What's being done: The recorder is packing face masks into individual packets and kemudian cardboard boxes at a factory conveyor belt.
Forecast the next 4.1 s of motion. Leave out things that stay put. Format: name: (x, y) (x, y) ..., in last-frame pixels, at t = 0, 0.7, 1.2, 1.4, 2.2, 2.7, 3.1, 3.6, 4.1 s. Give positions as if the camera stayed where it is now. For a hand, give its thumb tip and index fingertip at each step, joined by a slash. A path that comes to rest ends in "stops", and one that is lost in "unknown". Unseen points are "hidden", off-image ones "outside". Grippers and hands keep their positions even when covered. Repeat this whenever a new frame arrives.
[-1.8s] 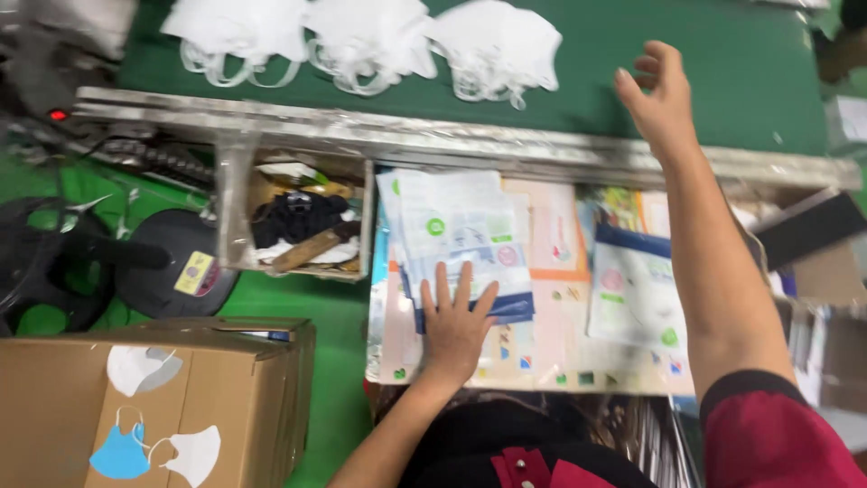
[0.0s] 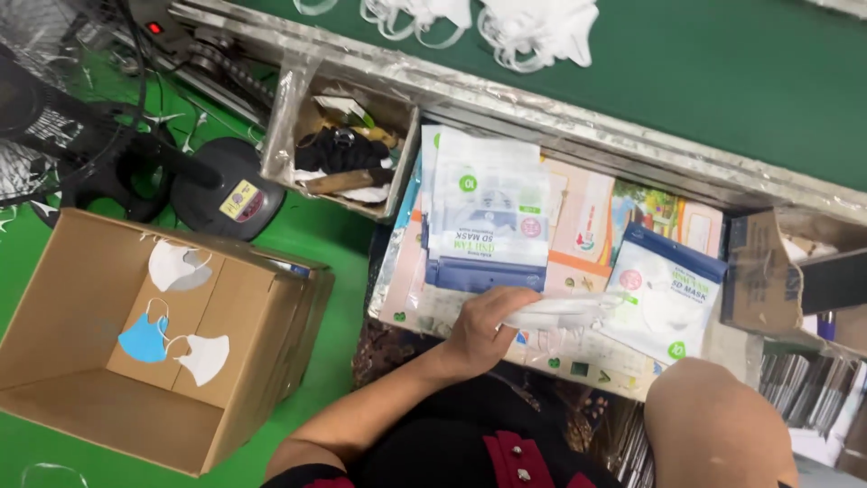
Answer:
stack of white face masks: (558, 313) (566, 328) (570, 328) (554, 326) (643, 316) (579, 329) (611, 314) (576, 328) (606, 327)
white and blue mask packet: (490, 217) (490, 217) (490, 217) (490, 217) (490, 217) (505, 227) (544, 223) (530, 220) (639, 278)
left hand: (514, 316)/(533, 295) (544, 337)/(542, 299) (543, 339)/(556, 297) (535, 332)/(547, 296) (471, 291)/(468, 275) (477, 268)/(491, 248) (526, 282)/(545, 266) (517, 286)/(524, 277) (576, 287)/(574, 286)

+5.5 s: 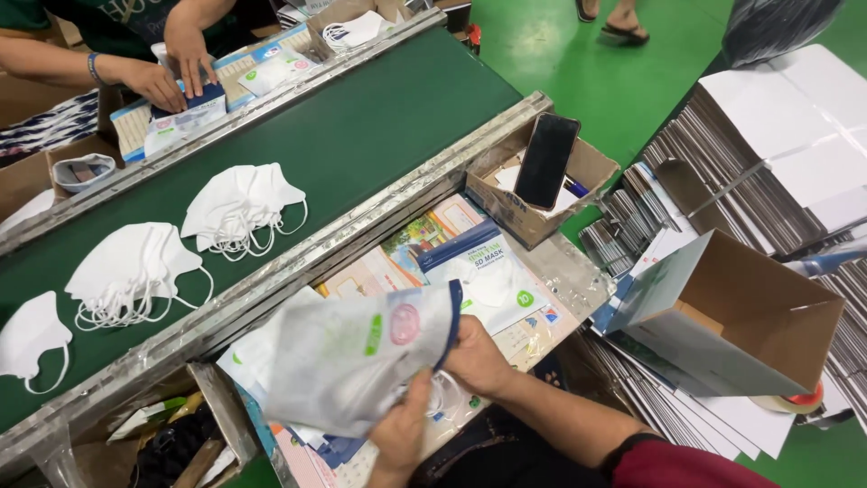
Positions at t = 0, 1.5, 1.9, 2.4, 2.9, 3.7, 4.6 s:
stack of white face masks: (241, 203) (241, 203) (241, 203) (264, 191) (438, 354) (428, 387) (452, 348)
white and blue mask packet: (359, 359) (448, 377) (471, 267) (458, 267) stops
left hand: (419, 380)/(401, 365) (414, 404)/(408, 400) (366, 266)/(315, 227) (249, 216)/(240, 201) (435, 401)/(417, 360) (418, 401)/(398, 375) (363, 421)/(351, 392)
right hand: (425, 354)/(414, 342) (486, 337)/(483, 338) (511, 231)/(512, 217) (466, 280)/(455, 252) (451, 338)/(439, 324) (439, 380)/(421, 358) (458, 327)/(437, 315)

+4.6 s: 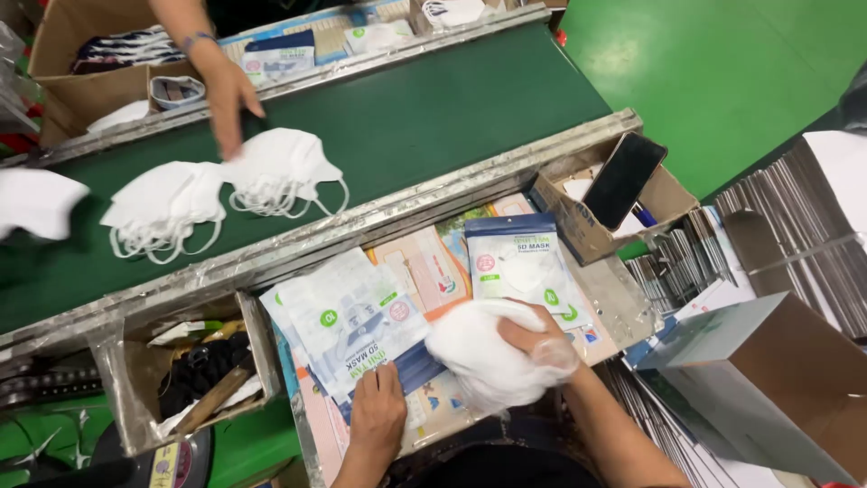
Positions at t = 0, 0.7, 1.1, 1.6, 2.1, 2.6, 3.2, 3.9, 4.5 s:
stack of white face masks: (490, 352) (480, 363) (511, 382) (471, 387) hidden hidden hidden hidden hidden
white and blue mask packet: (363, 325) (435, 312) (465, 303) (441, 333) (456, 340) (472, 345) (447, 370) (472, 389) (520, 283)
left hand: (388, 396)/(383, 366) (424, 352)/(419, 365) (482, 396)/(472, 397) (444, 360)/(440, 343) (482, 370)/(472, 347) (512, 410)/(491, 381) (410, 389)/(403, 374) (442, 405)/(442, 399) (424, 341)/(401, 311)
right hand: (508, 333)/(488, 316) (476, 334)/(468, 321) (500, 339)/(496, 321) (481, 364)/(468, 336) (484, 369)/(477, 346) (507, 361)/(490, 345) (500, 346)/(507, 301) (516, 369)/(512, 366) (587, 247)/(612, 217)

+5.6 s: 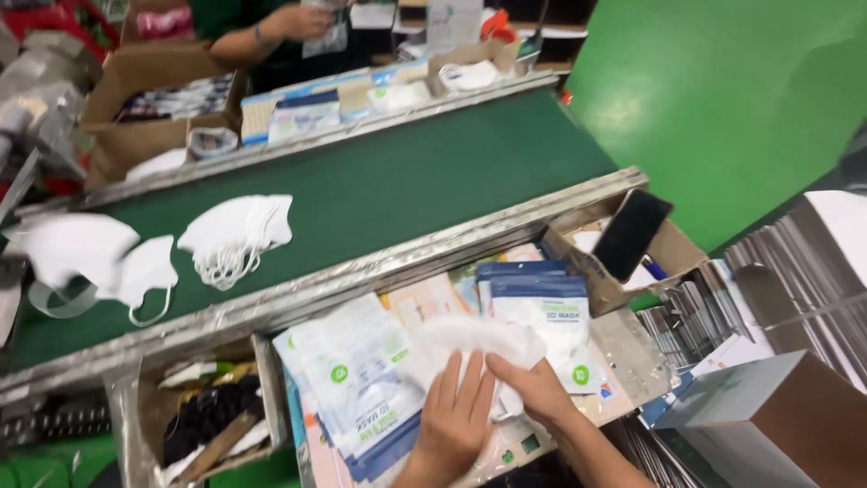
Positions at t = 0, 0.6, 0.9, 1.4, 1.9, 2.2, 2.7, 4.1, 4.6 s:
stack of white face masks: (474, 352) (457, 418) (454, 416) (483, 445) (506, 411) (490, 401) (484, 407) (497, 450) hidden
white and blue mask packet: (359, 373) (359, 373) (359, 373) (359, 373) (359, 373) (359, 373) (359, 373) (468, 377) (452, 378)
left hand: (488, 397)/(479, 366) (446, 433)/(429, 406) (442, 432)/(431, 404) (443, 430)/(444, 416) (404, 425)/(401, 400) (409, 432)/(408, 421) (408, 426)/(407, 421) (464, 410)/(449, 379) (491, 420)/(486, 397)
right hand: (493, 363)/(489, 338) (481, 440)/(477, 382) (474, 424)/(466, 402) (480, 449)/(454, 390) (513, 380)/(501, 365) (506, 374)/(496, 364) (498, 384)/(486, 362) (495, 399)/(493, 351) (502, 433)/(495, 404)

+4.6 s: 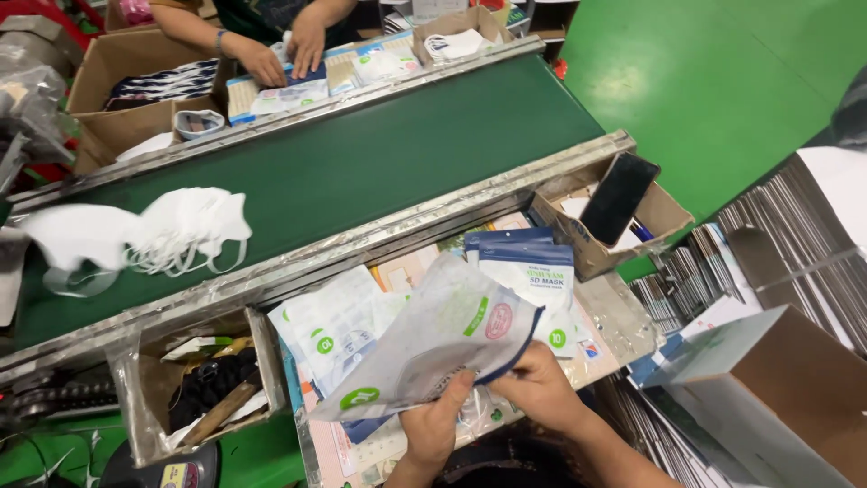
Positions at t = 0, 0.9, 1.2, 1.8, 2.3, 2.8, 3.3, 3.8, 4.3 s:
stack of white face masks: (194, 226) (194, 226) (194, 226) (194, 226) (194, 226) (185, 220) (393, 334) (421, 421) (424, 412)
white and blue mask packet: (433, 342) (471, 370) (472, 371) (521, 291) (507, 279) stops
left hand: (474, 378)/(468, 357) (438, 388)/(433, 384) (433, 387)/(429, 380) (473, 370)/(443, 328) (394, 359)/(356, 319) (226, 227)/(194, 203) (422, 363)/(422, 339) (427, 413)/(421, 370) (439, 419)/(423, 398)
right hand: (486, 390)/(478, 364) (519, 339)/(519, 309) (518, 340)/(518, 338) (556, 280)/(581, 248) (468, 367)/(464, 320) (466, 372)/(453, 339) (459, 332)/(445, 305) (469, 404)/(444, 380) (453, 409)/(445, 360)

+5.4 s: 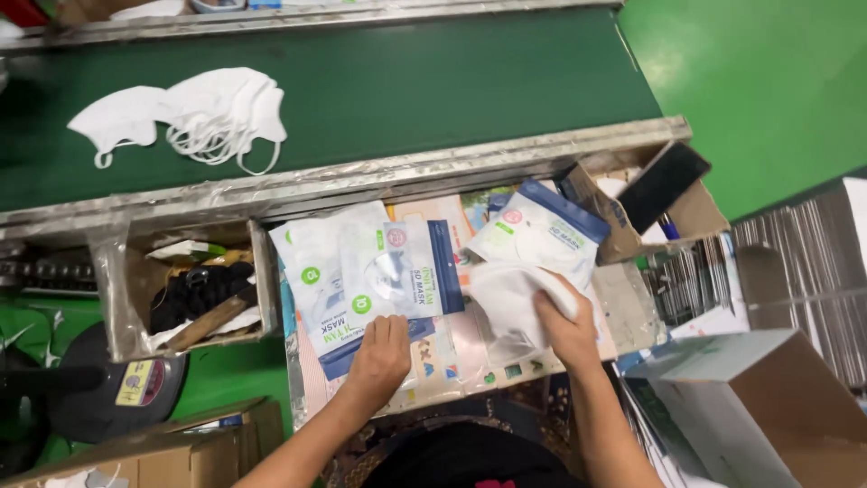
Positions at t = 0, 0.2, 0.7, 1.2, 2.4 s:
stack of white face masks: (518, 301) (524, 308) (508, 320) (513, 340) (565, 319)
white and blue mask packet: (402, 268) (402, 268) (440, 236) (485, 267) (571, 223)
white and blue mask packet: (332, 301) (332, 301) (414, 299) (470, 319) (505, 233)
left hand: (390, 346)/(391, 325) (381, 347)/(384, 336) (409, 298)/(405, 311) (468, 330)/(466, 326) (526, 303)/(520, 309)
right hand: (535, 300)/(530, 280) (540, 294)/(536, 278) (503, 293)/(499, 274) (510, 318)/(502, 307) (557, 297)/(568, 275)

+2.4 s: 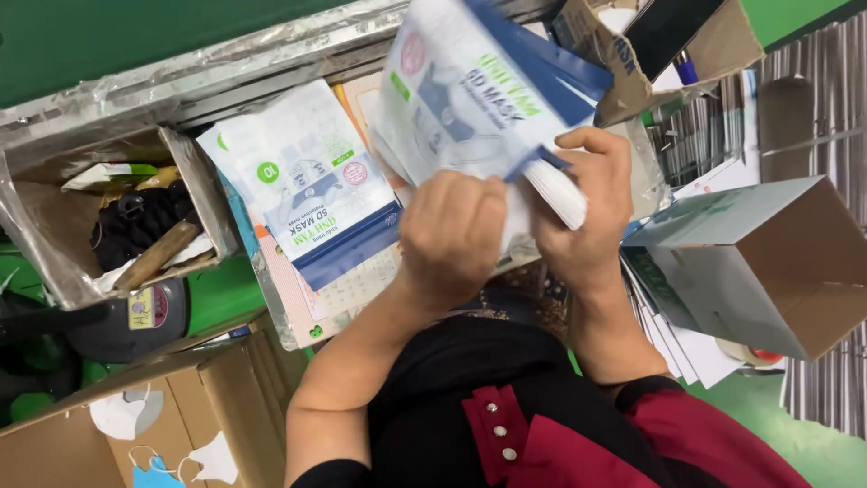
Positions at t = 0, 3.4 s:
stack of white face masks: (545, 198) (576, 233)
white and blue mask packet: (467, 95) (487, 256)
right hand: (538, 175)/(551, 145) (540, 238)/(561, 194)

